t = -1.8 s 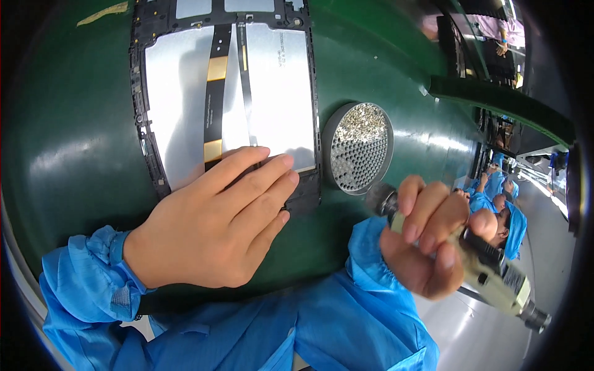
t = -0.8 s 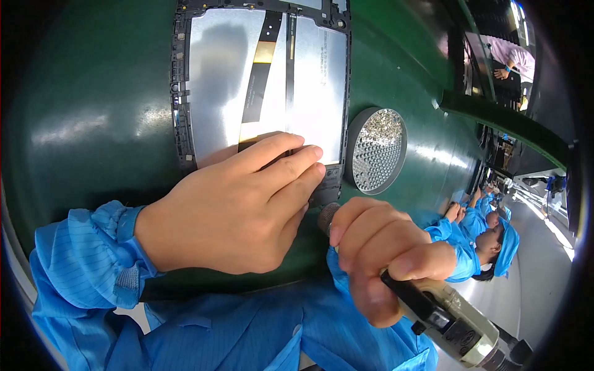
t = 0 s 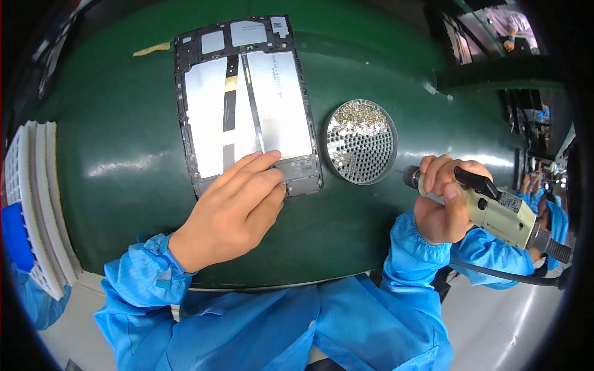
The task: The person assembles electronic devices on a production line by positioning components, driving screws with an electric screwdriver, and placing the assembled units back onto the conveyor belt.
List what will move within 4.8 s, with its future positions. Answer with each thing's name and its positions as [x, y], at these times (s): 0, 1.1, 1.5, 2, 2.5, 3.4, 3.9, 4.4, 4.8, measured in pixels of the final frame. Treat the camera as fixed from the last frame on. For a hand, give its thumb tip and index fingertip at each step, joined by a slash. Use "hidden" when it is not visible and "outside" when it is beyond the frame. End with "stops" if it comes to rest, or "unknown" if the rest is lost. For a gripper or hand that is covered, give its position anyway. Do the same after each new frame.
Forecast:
electric screwdriver: [483, 206] [480, 203] [485, 196] [477, 188] [485, 187] [450, 162] [448, 161] [508, 212] [484, 182]
open tablet with black frame and silver panel: [246, 107] [265, 108] [257, 105] outside outside stops
left hand: [269, 204]/[277, 191] [263, 205]/[267, 190] [239, 208]/[257, 184] [214, 27]/[220, 8] [252, 62]/[256, 35] [256, 63]/[261, 41] [257, 62]/[258, 43] [264, 58]/[236, 78] [293, 48]/[277, 49]
right hand: [448, 191]/[471, 161] [445, 187]/[466, 158] [455, 181]/[474, 155] [446, 170]/[461, 150] [449, 163]/[464, 144] [397, 145]/[422, 109] [386, 142]/[413, 109] [472, 185]/[495, 151] [452, 160]/[467, 143]

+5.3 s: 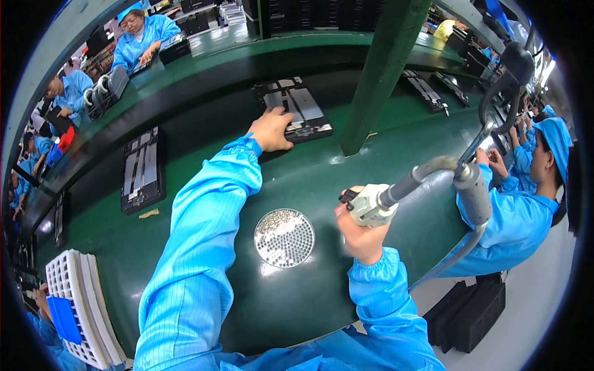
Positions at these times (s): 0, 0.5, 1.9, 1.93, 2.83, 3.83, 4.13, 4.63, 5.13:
electric screwdriver: [371, 206] [371, 205] [375, 210] [376, 211] [240, 278] [234, 279] [255, 265] [269, 230] [268, 233]
open tablet with black frame and silver panel: [293, 109] [265, 103] [208, 244] [207, 244] [224, 243] [228, 243] [221, 239] [223, 240] [225, 243]
left hand: [286, 143]/[291, 117] [248, 127]/[251, 115] [243, 299]/[245, 289] [243, 300]/[244, 289] [253, 296]/[250, 279] [252, 294]/[252, 280] [245, 296]/[249, 281] [249, 296]/[252, 282] [252, 298]/[253, 285]
right hand: [337, 213]/[347, 193] [334, 213]/[348, 191] [342, 214]/[343, 192] [342, 214]/[343, 191] [245, 291]/[239, 261] [242, 291]/[234, 267] [263, 273]/[249, 242] [259, 238]/[262, 208] [259, 239]/[260, 210]

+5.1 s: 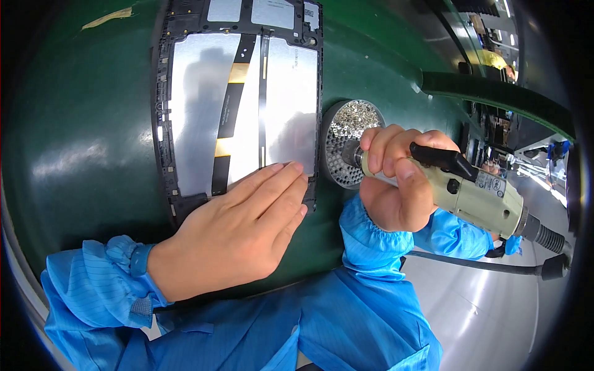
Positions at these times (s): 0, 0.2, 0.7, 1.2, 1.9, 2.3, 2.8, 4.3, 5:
electric screwdriver: [452, 188] [451, 189] [428, 296] [413, 292] [456, 282] [477, 218] [474, 199] [457, 179] [433, 176]
open tablet with black frame and silver panel: [241, 107] [243, 103] [236, 104] [234, 103] [244, 104] [243, 108] [258, 105] hidden hidden
left hand: [284, 226]/[295, 206] [278, 220]/[295, 202] [277, 219]/[276, 209] [271, 219]/[274, 212] [278, 215]/[280, 202] [267, 222]/[264, 208] [244, 222]/[257, 210] unknown
right hand: [400, 167]/[433, 131] [396, 167]/[432, 132] [374, 288]/[416, 251] [353, 283]/[394, 246] [395, 262]/[441, 233] [453, 201]/[476, 175] [450, 177]/[463, 155] [432, 158]/[443, 145] [404, 158]/[424, 149]

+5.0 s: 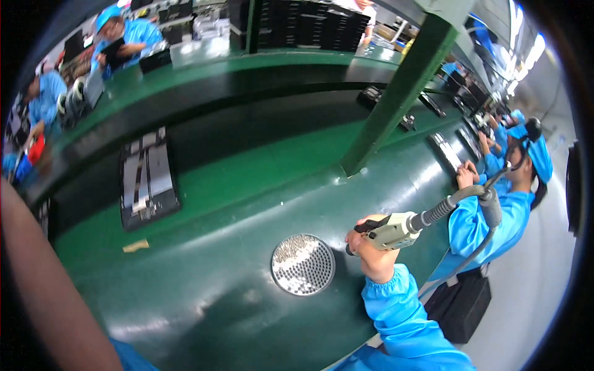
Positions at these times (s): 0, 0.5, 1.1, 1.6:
electric screwdriver: [387, 232] [399, 221] [407, 222] [407, 211]
left hand: [79, 191]/[58, 141] [72, 310]/[36, 263] [161, 339]/[123, 300] outside/[129, 334]
right hand: [352, 239]/[364, 221] [368, 223]/[378, 205] [378, 227]/[379, 206] [374, 216]/[382, 199]

